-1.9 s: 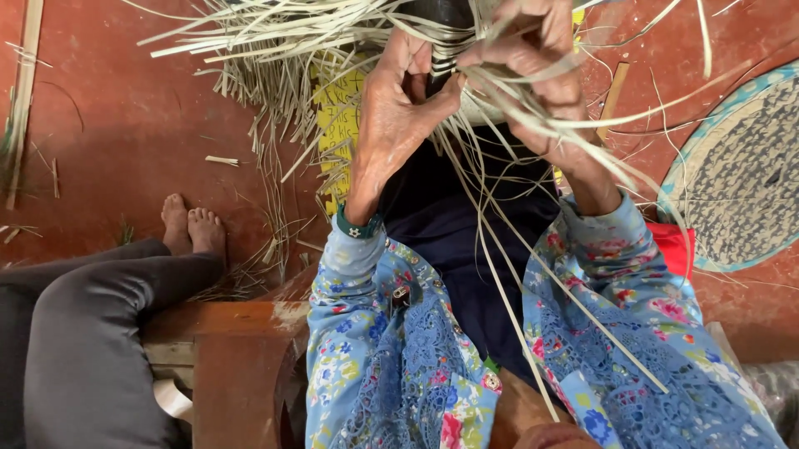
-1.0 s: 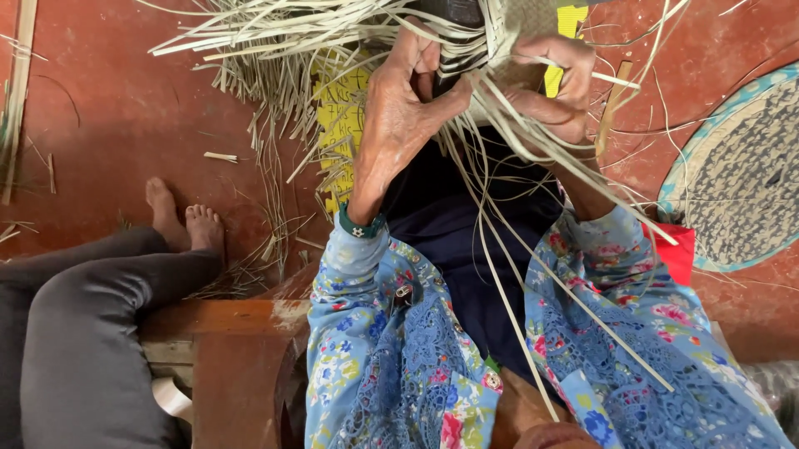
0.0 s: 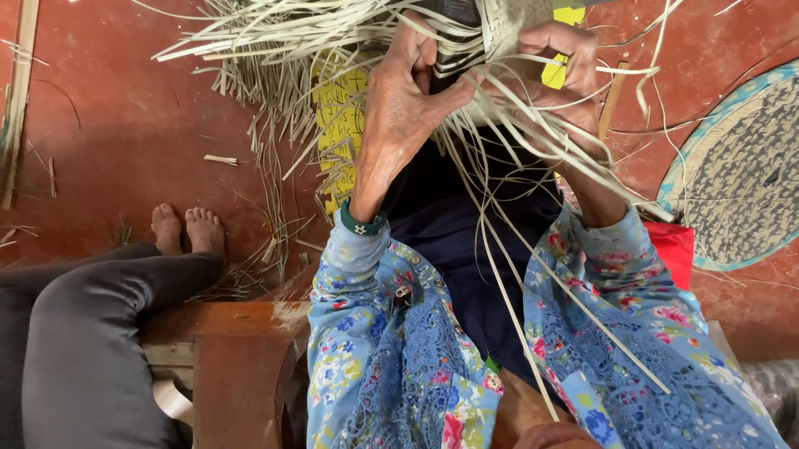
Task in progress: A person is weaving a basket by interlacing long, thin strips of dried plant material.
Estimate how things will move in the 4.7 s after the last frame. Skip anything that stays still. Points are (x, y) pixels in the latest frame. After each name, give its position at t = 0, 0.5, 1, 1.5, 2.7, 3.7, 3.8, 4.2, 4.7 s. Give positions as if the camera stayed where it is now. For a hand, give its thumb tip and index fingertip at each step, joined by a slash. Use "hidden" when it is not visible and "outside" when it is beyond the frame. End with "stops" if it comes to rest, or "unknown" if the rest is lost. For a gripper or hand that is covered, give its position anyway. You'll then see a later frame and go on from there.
left hand: (475, 74)/(436, 61) (472, 77)/(443, 26) (473, 73)/(429, 57) (474, 69)/(419, 62) (472, 69)/(422, 62) (463, 77)/(422, 66) (462, 80)/(422, 63) (460, 85)/(422, 90) (439, 67)/(420, 71)
right hand: (493, 82)/(531, 38) (503, 82)/(531, 36) (490, 92)/(512, 27) (582, 109)/(589, 48) (495, 57)/(495, 61) (525, 72)/(509, 59) (517, 64)/(502, 49) (500, 57)/(489, 44) (509, 73)/(507, 56)

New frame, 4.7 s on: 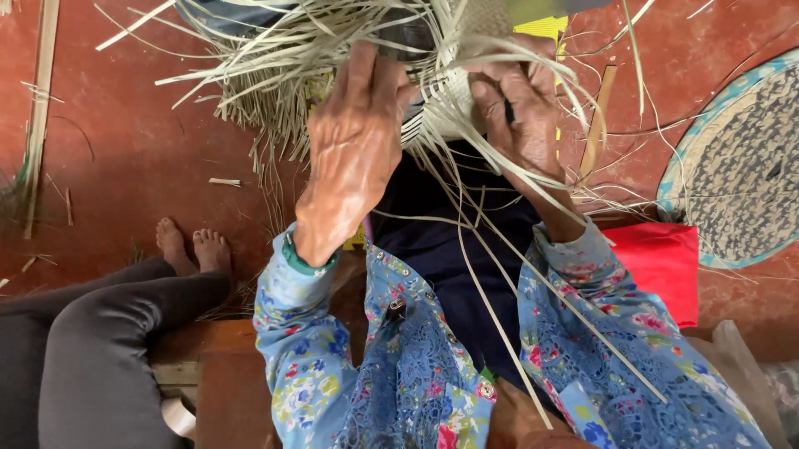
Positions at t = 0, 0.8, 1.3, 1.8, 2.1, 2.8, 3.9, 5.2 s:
left hand: (411, 81)/(392, 87) (441, 92)/(405, 76) (424, 79)/(425, 71) (420, 83)/(437, 74) (434, 85)/(436, 73) (431, 70)/(396, 66) (417, 98)/(403, 68) (438, 101)/(415, 104)
right hand: (478, 84)/(474, 68) (480, 79)/(463, 53) (471, 83)/(447, 57) (464, 63)/(438, 39) (474, 67)/(448, 76) (546, 109)/(532, 108) (467, 74)/(436, 63) (477, 53)/(478, 60)

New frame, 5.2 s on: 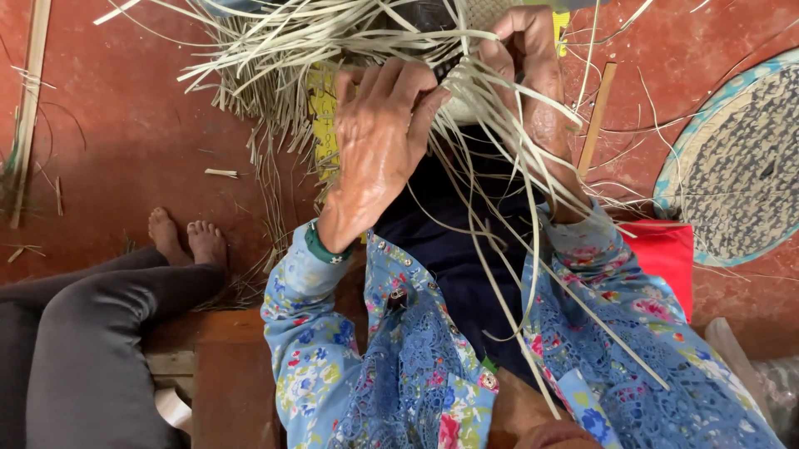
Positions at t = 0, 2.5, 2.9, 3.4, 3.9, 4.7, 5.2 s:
partly woven straw basket with loose strips: (467, 55) (454, 35) (464, 39) (459, 58) (465, 55) (463, 50) (458, 51)
right hand: (492, 37)/(492, 45) (460, 45)/(465, 50) (462, 45)/(455, 43) (472, 63)/(452, 53) (440, 81)/(466, 75) (444, 84)/(447, 63) (446, 93)/(430, 69)

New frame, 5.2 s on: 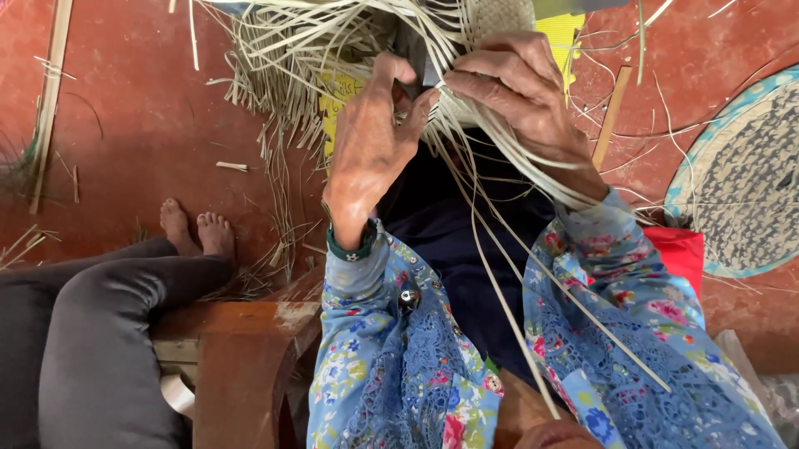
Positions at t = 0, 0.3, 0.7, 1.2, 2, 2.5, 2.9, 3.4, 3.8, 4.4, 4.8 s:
partly woven straw basket with loose strips: (474, 52) (463, 58) (453, 61) (454, 62) (456, 66) (458, 61) (459, 59) (464, 55) (465, 57) (456, 60) (463, 55)
left hand: (431, 102)/(409, 81) (418, 113)/(405, 107) (427, 90)/(404, 47) (283, 128)/(285, 116) (417, 99)/(396, 92) (392, 103)/(390, 115) (418, 92)/(402, 41) (421, 91)/(431, 38) (422, 83)/(422, 67) (425, 84)/(405, 69) (417, 103)/(406, 91)
right hand: (461, 94)/(445, 70) (450, 97)/(440, 76) (433, 96)/(426, 76) (432, 87)/(422, 75) (438, 98)/(426, 77) (438, 99)/(424, 82) (436, 98)/(428, 79) (466, 40)/(478, 30) (463, 49)/(472, 42) (440, 65)/(442, 68) (455, 100)/(451, 84)

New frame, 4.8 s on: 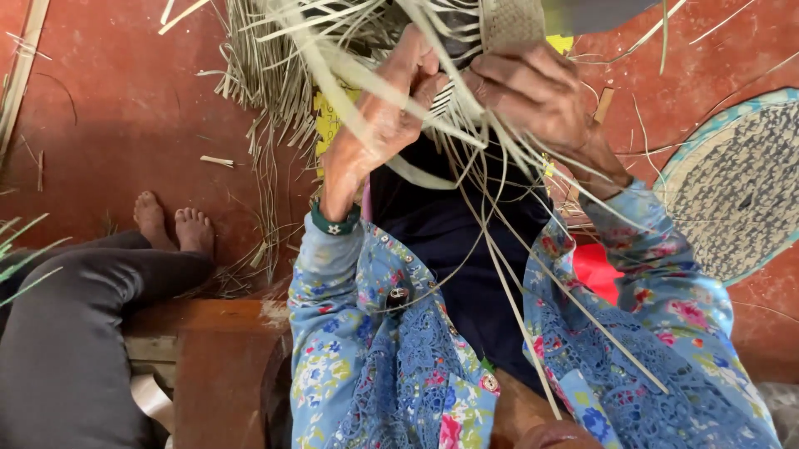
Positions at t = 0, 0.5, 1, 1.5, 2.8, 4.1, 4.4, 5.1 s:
partly woven straw basket with loose strips: (487, 50) (492, 53) (503, 50) (502, 49) (510, 36) (501, 27) (523, 19) (521, 40)
left hand: (435, 96)/(431, 81) (459, 82)/(443, 69) (473, 76)/(450, 65) (478, 71)/(447, 67) (487, 65)/(457, 63) (477, 76)/(445, 63) (498, 75)/(474, 61) (490, 71)/(471, 52)
right hand: (476, 93)/(472, 78) (472, 62)/(476, 54) (492, 87)/(504, 72) (474, 37)/(484, 33) (491, 41)/(494, 32) (525, 86)/(525, 76) (520, 69)/(521, 50) (512, 71)/(523, 59)

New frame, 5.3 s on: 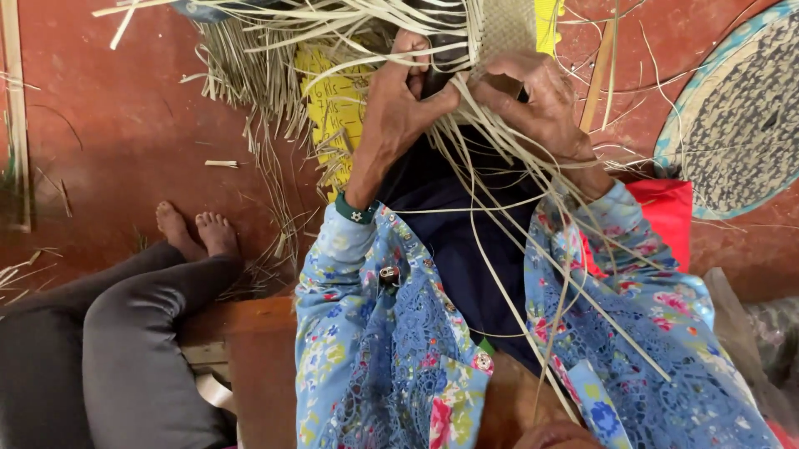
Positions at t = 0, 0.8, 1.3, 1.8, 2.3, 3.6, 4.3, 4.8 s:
left hand: (459, 83)/(433, 72) (456, 85)/(432, 79) (456, 85)/(430, 80) (464, 89)/(433, 95) (470, 81)/(449, 81) (478, 72)/(453, 47) (475, 72)/(467, 53) (473, 71)/(465, 43)
right hand: (477, 92)/(491, 72) (496, 63)/(488, 54) (473, 68)/(490, 57) (495, 80)/(499, 73) (492, 67)/(493, 68) (519, 41)/(518, 49) (484, 66)/(488, 57) (516, 48)/(520, 49)

